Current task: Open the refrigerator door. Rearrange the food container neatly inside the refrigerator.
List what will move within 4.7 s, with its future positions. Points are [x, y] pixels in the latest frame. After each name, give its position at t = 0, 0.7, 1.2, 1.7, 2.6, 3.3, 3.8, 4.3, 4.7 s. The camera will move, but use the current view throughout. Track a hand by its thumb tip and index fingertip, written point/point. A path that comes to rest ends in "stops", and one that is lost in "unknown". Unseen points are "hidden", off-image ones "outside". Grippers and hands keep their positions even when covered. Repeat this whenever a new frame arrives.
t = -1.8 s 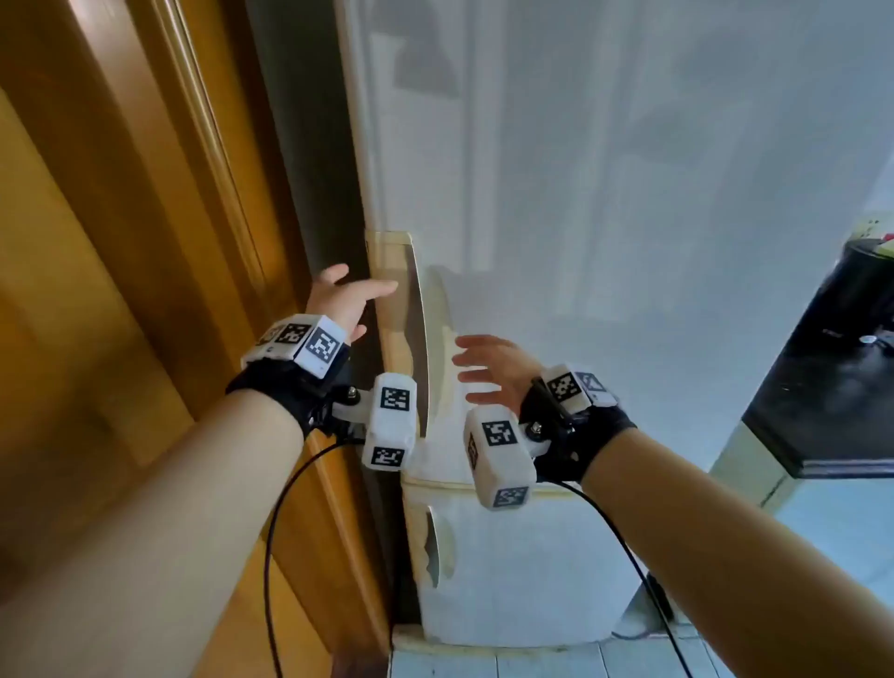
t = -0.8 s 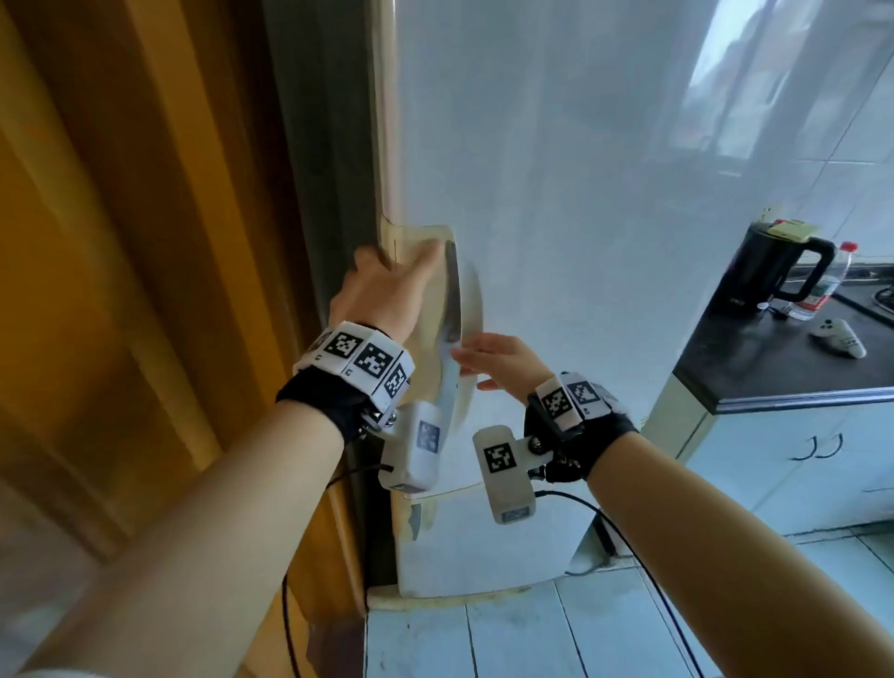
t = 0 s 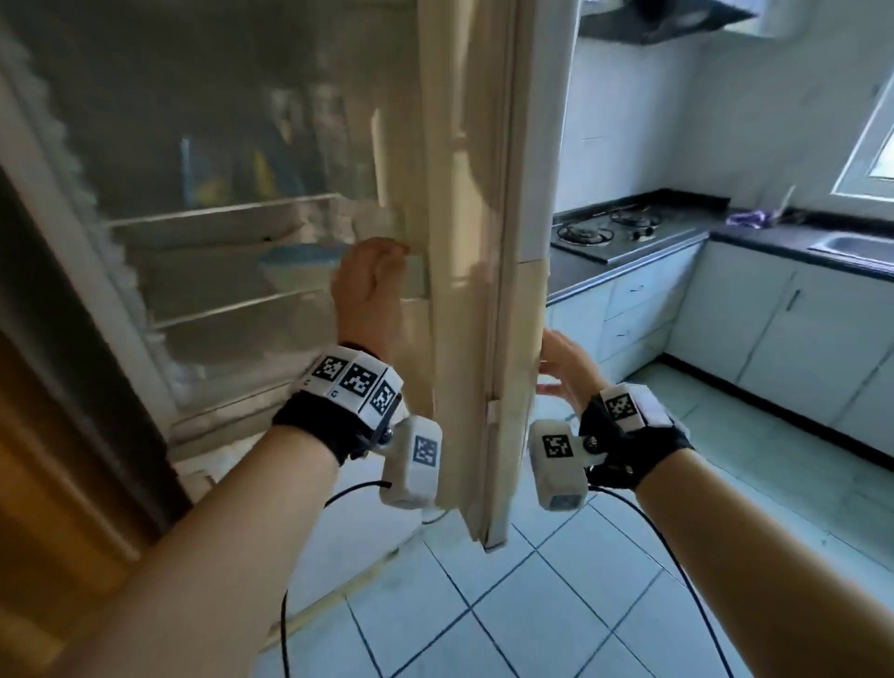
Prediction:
white refrigerator door: [489, 259] [517, 228] stops
clear blue-lidded container with yellow food: [205, 173] [205, 173] [205, 173] [205, 173] [175, 160] [149, 176] stops
left hand: [405, 253]/[415, 250] [491, 270]/[507, 262] [178, 205]/[191, 207] [160, 172]/[170, 173] [167, 161]/[162, 142] [204, 159]/[194, 131] [278, 153]/[280, 115] [257, 147]/[240, 141] [245, 156]/[223, 148]
right hand: [529, 321]/[518, 347] [503, 344]/[501, 353] [261, 255]/[257, 254] [234, 172]/[220, 156] [175, 139]/[190, 132] [217, 139]/[215, 118] [288, 188]/[298, 170] [293, 157]/[294, 148] [282, 129]/[275, 144]

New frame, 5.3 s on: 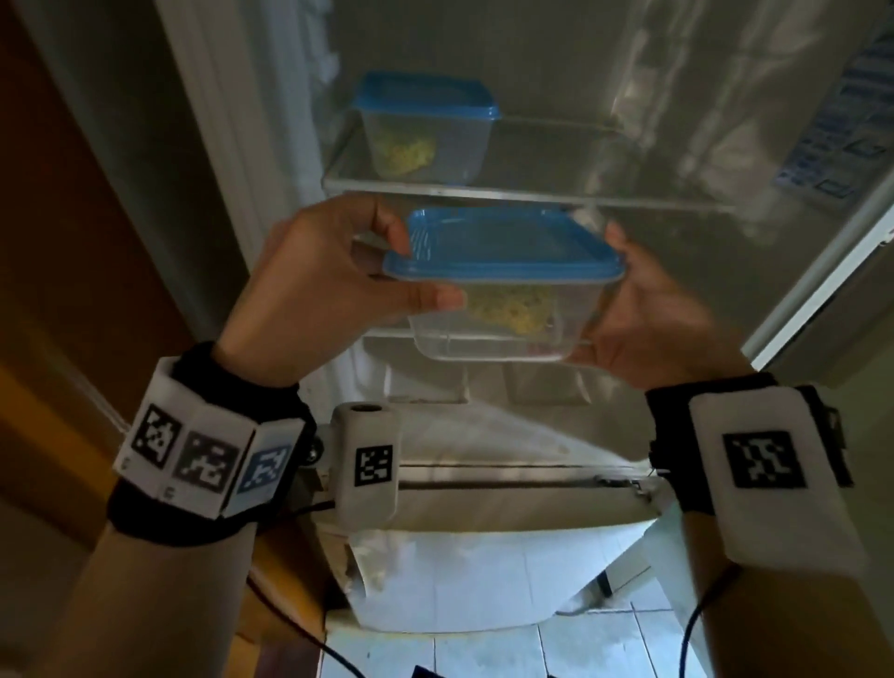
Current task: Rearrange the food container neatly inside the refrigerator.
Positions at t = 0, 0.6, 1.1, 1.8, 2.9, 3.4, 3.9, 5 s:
clear blue-lidded container with yellow food: [425, 126] [425, 126] [425, 126] [425, 126] [434, 110] [473, 192] [426, 260] [408, 233]
clear blue-lidded container with yellow food: [503, 280] [448, 288] [426, 270] [409, 269] [403, 295] stops
left hand: [460, 295]/[408, 254] [445, 314]/[405, 297] [407, 295]/[402, 281] [394, 294]/[400, 295] [394, 74]/[367, 66] [436, 156]/[401, 130] [403, 248]/[381, 224] [375, 232]/[351, 215]
right hand: [599, 233]/[538, 237] [495, 284]/[481, 293] [460, 287]/[453, 278] [447, 292]/[432, 275] [482, 80]/[472, 108] [561, 157]/[556, 169] [493, 246]/[499, 249] [447, 234]/[453, 236]

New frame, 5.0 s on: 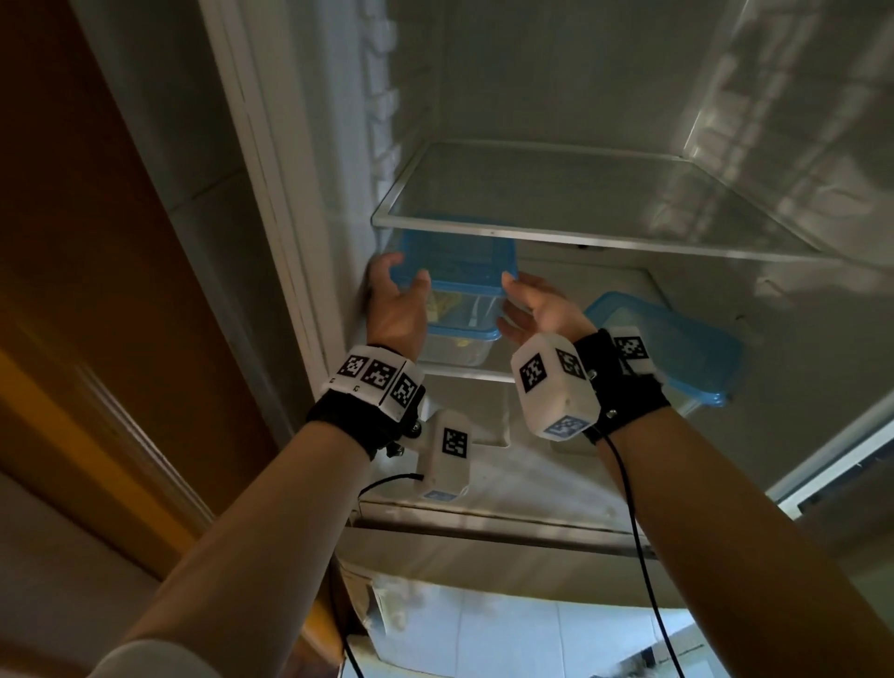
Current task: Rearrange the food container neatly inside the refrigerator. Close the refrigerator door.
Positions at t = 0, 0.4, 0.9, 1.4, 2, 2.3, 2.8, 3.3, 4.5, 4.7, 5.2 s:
blue-lidded container with pale green contents: [668, 347] [668, 347] [654, 348] [599, 340] [559, 314] [558, 319] [558, 321] [558, 332] [558, 332] [558, 332] hidden
left hand: [421, 271]/[398, 251] [484, 332]/[483, 318] [625, 361]/[637, 368] [543, 339]/[549, 337] [505, 368]/[513, 347] [479, 342]/[499, 346] [470, 331]/[481, 347] [591, 452]/[612, 464] unknown
right hand: [496, 276]/[502, 278] [620, 284]/[627, 267] [718, 362]/[743, 342] [663, 355]/[659, 343] [597, 330]/[593, 320] [600, 340]/[595, 326] [601, 340]/[597, 326] [688, 483]/[682, 465] unknown

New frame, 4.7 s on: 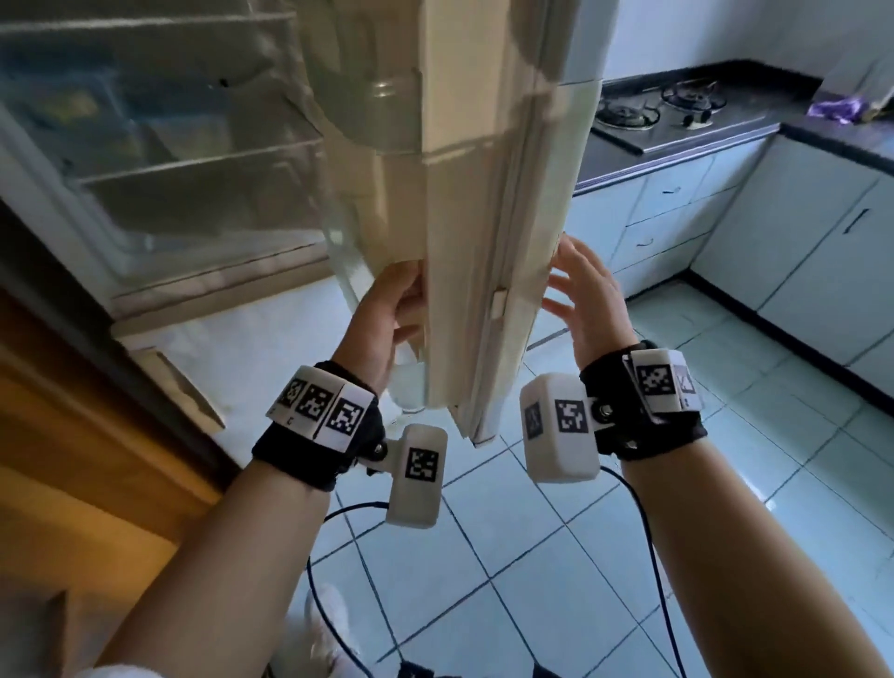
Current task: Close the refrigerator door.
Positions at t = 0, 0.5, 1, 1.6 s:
white refrigerator door: [468, 196] [194, 157] [131, 64] [155, 52]
left hand: [415, 262]/[440, 269] [40, 253]/[77, 245] outside outside
right hand: [552, 241]/[532, 241] [182, 186]/[231, 138] [117, 142]/[140, 71] [138, 139]/[146, 74]

